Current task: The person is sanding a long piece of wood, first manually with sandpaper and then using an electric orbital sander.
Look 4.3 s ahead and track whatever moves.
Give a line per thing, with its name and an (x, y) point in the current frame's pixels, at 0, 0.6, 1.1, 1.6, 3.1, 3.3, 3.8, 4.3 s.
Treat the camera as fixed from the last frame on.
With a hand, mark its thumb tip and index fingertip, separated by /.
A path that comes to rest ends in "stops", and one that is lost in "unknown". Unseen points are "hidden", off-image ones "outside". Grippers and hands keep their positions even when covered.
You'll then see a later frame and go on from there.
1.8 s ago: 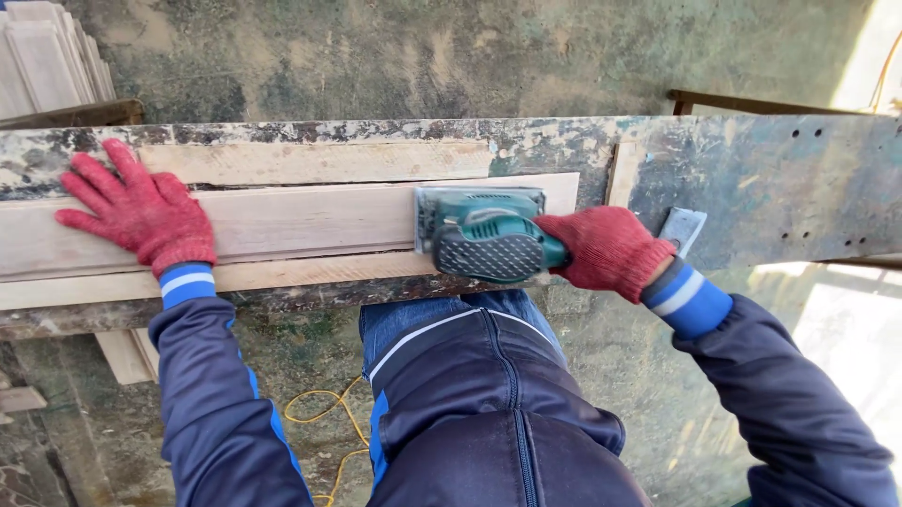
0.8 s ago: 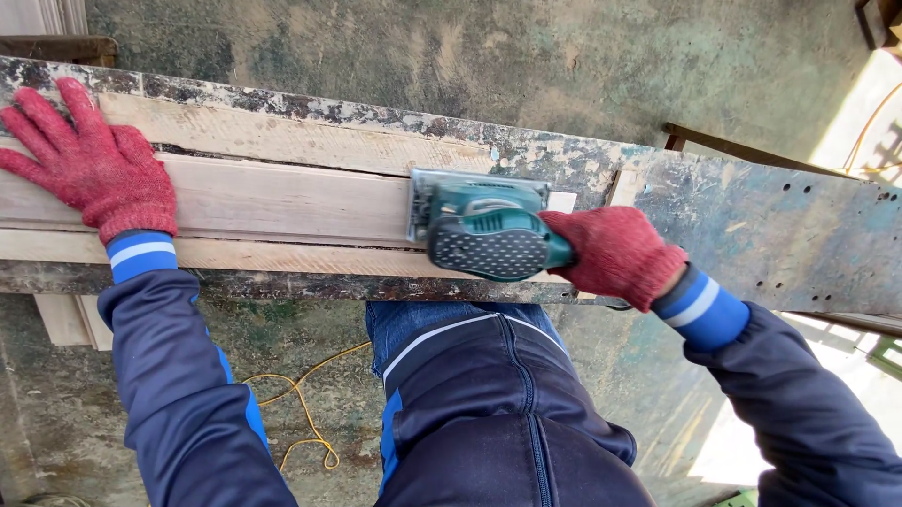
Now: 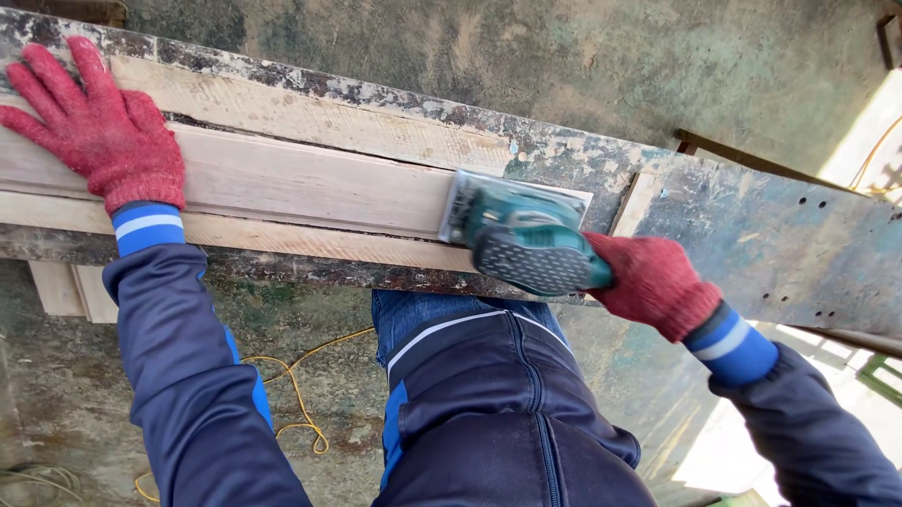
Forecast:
teal electric orbital sander: (521, 237) (533, 251) (580, 253) (514, 237) (563, 246) (630, 239) (643, 235) (561, 211)
left hand: (131, 93)/(76, 39) (150, 95)/(91, 36) (155, 98)/(99, 39) (147, 98)/(92, 40) (173, 102)/(111, 95) (185, 94)/(118, 86) (585, 324)/(610, 306) (645, 280)/(642, 249)
right hand: (592, 291)/(578, 235) (602, 301)/(581, 248) (645, 301)/(631, 256) (585, 287)/(569, 235) (621, 297)/(615, 259) (665, 315)/(674, 277) (670, 314)/(677, 293) (614, 267)/(639, 225)

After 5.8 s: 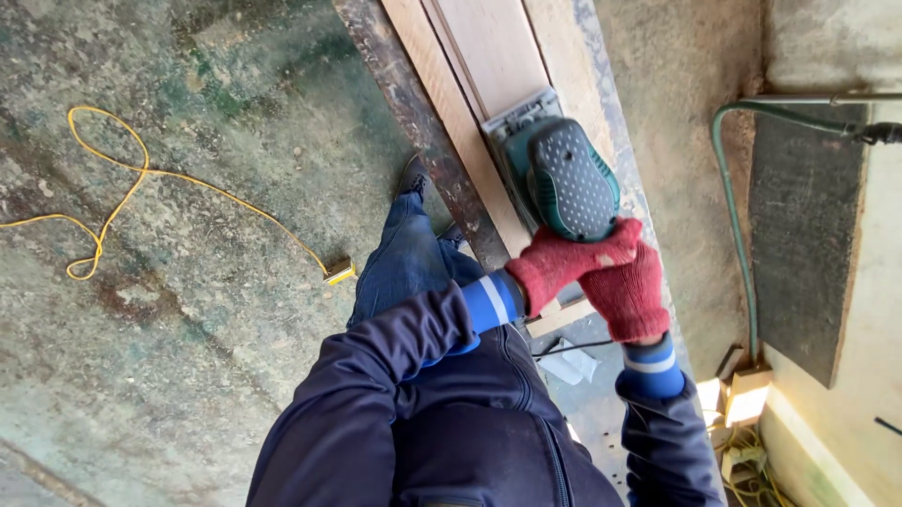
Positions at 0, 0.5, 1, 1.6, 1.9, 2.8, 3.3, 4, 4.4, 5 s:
teal electric orbital sander: (558, 172) (563, 223) (566, 220) (558, 171) (538, 97) outside outside outside (570, 88) (615, 279)
left hand: (625, 239)/(614, 231) (572, 249)/(606, 257) (614, 273)/(621, 275) (606, 208)/(609, 218) (606, 170)/(601, 160) outside outside (611, 64)/(568, 71) (628, 193)/(604, 179) (630, 366)/(613, 344)
right hand: (588, 238)/(609, 238) (587, 284)/(614, 284) (586, 282)/(608, 279) (576, 230)/(596, 229) (553, 168)/(571, 173) outside/(518, 4) outside (529, 43)/(539, 65) (579, 164)/(586, 180) (601, 340)/(610, 346)

